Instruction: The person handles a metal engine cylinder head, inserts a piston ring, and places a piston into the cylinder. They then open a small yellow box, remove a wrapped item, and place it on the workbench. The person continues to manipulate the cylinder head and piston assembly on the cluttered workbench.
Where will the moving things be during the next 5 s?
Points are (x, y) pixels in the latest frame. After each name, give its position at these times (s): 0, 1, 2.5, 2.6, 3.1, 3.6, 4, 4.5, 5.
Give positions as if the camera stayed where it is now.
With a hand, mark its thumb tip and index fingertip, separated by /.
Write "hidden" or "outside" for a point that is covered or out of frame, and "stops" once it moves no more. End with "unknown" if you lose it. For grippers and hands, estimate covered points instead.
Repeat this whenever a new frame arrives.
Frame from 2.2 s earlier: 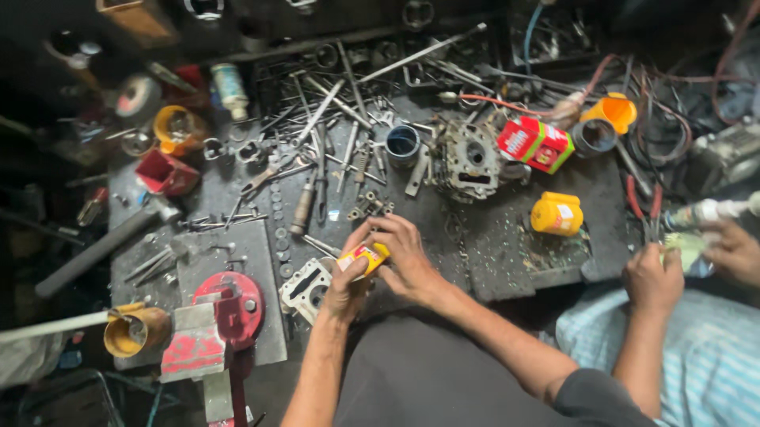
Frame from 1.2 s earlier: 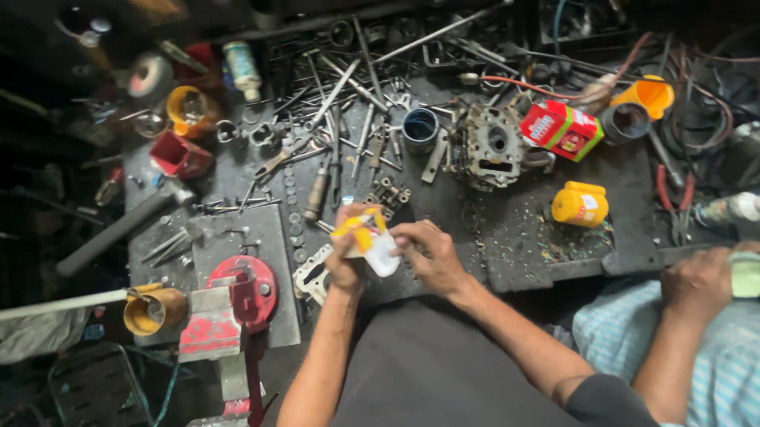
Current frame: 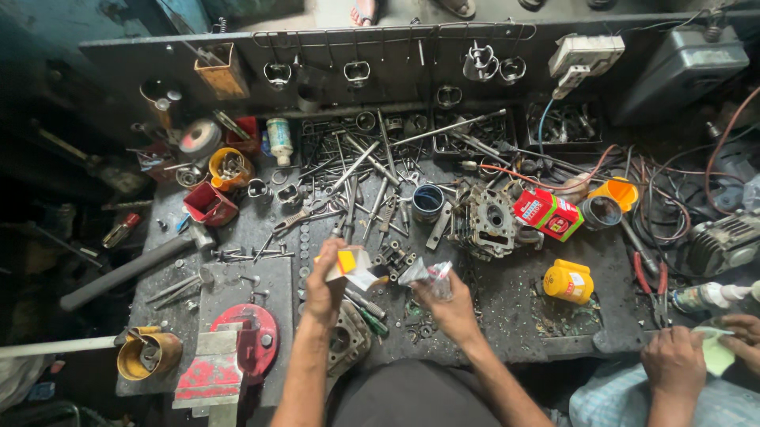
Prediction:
small yellow box: (351, 266) (399, 288) (302, 406) hidden hidden hidden hidden hidden hidden
clear plastic packet with blue stripes: (418, 274) hidden (439, 288) (439, 288) (439, 288) (437, 283) (411, 318) (403, 304) (408, 315)
red and white plastic packet: (441, 280) hidden (417, 279) stops
left hand: (332, 249)/(344, 244) (405, 281)/(406, 273) (286, 413)/(299, 405) (272, 404)/(275, 397) (329, 359)/(334, 354) (393, 377)/(398, 362) (419, 343)/(401, 297) (386, 302)/(390, 302) (401, 308)/(397, 305)
right hand: (414, 286)/(420, 275) (427, 295)/(417, 274) (398, 301)/(396, 294) (396, 305)/(394, 297) (443, 298)/(443, 291) (446, 297)/(442, 272) (425, 325)/(420, 313) (414, 331)/(414, 325) (426, 323)/(419, 321)

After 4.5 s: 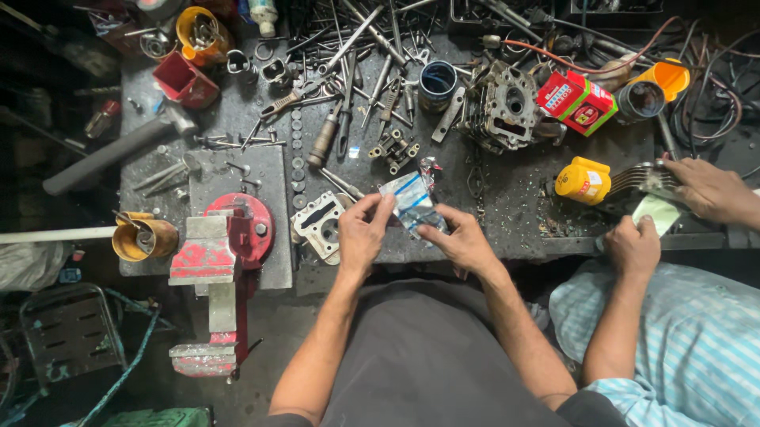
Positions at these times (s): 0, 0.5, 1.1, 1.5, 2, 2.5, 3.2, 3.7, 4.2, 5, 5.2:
clear plastic packet with blue stripes: (411, 202) (415, 213) (409, 225) (408, 217) (404, 232) (388, 228) (392, 275) (392, 275) (392, 275) hidden hidden
light silver cylinder head: (323, 227) (323, 227) (323, 227) (323, 227) (323, 227) (323, 227) (323, 227) (338, 230) (335, 195) (321, 130) (321, 130)
metal engine valve: hidden hidden hidden hidden hidden hidden (308, 214) hidden hidden (378, 219) hidden
left hand: (392, 199)/(396, 200) (408, 205)/(404, 202) (400, 211)/(402, 212) (400, 203)/(401, 191) (385, 232)/(395, 223) (372, 212)/(383, 215) (320, 199)/(301, 200) (362, 261)/(328, 219) (360, 224)/(323, 191) (390, 189)/(376, 193) (406, 218)/(394, 218)
right hand: (420, 230)/(421, 225) (433, 223)/(427, 221) (441, 248)/(423, 237) (401, 250)/(395, 234) (404, 255)/(397, 260) (398, 237)/(406, 254) (429, 270)/(421, 242) (409, 233)/(408, 217) (410, 234)/(403, 220) (439, 209)/(441, 195) (421, 189)/(444, 182)

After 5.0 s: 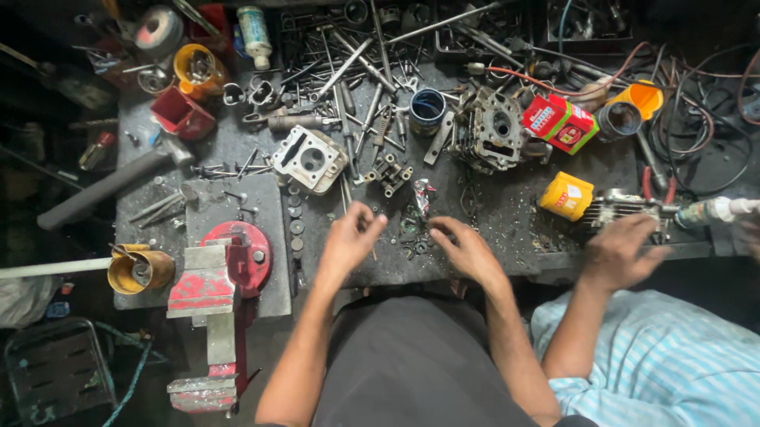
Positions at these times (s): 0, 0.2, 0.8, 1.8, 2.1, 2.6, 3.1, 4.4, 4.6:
red and white plastic packet: (423, 197) (423, 195) (410, 229) (414, 196) (416, 200) (427, 211) (432, 220) (404, 194) (399, 194)
left hand: (383, 217)/(368, 220) (400, 244)/(388, 245) (406, 230)/(403, 214) (404, 201)/(398, 189) (402, 210)/(396, 204) (424, 215)/(424, 210) (437, 228)/(426, 237) (398, 192)/(407, 177) (388, 188)/(398, 175)
right hand: (432, 233)/(433, 218) (412, 213)/(435, 205) (422, 238)/(425, 224) (429, 206)/(427, 198) (432, 197)/(438, 189) (444, 184)/(444, 185) (438, 186)/(443, 192) (430, 184)/(433, 182) (421, 192)/(424, 196)

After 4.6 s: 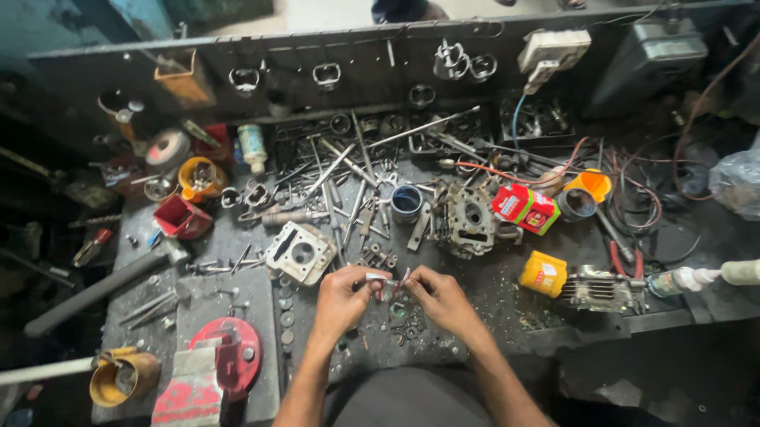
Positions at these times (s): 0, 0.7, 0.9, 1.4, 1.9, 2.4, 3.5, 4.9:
red and white plastic packet: (387, 282) (279, 172) (234, 151) (234, 151) (234, 151) (234, 151) (234, 151) hidden
grimy finned cylinder head: (465, 218) (465, 218) (465, 218) (465, 218) (465, 214) (462, 216) (419, 309) (382, 358)
metal engine valve: hidden (422, 280) (431, 286) (457, 264) (511, 266) hidden (509, 309) (412, 333)
left hand: (375, 284)/(385, 272) (283, 223)/(260, 205) (371, 276)/(374, 256) (416, 276)/(416, 262) (431, 211)/(434, 208) (429, 212)/(431, 206) (384, 339)/(373, 314) (366, 387)/(362, 403)
right hand: (407, 285)/(411, 288) (428, 290)/(424, 304) (435, 294)/(426, 302) (451, 271)/(449, 267) (496, 262)/(504, 259) (507, 254)/(500, 251) (508, 305)/(498, 312) (410, 339)/(407, 324)

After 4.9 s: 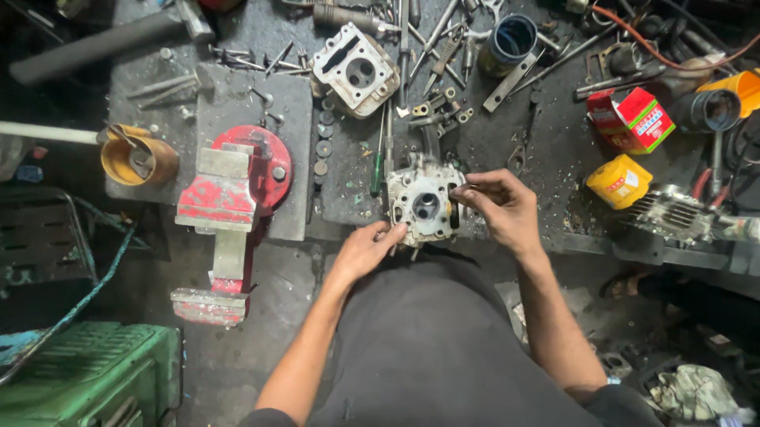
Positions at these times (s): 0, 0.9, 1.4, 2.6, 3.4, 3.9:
grimy finned cylinder head: (425, 204) (414, 199) stops
metal engine valve: (461, 189) (412, 201) (415, 201) (415, 201) (416, 202) (410, 196)
left hand: (402, 226)/(390, 239) (392, 220)/(392, 225) (390, 218)/(392, 225) (391, 221)/(391, 229) (391, 223)/(392, 226) (381, 225)/(379, 224)
right hand: (469, 192)/(470, 176) (415, 200)/(417, 199) (418, 218)/(416, 199) (419, 218)/(417, 203) (411, 216)/(417, 195) (343, 154)/(337, 129)

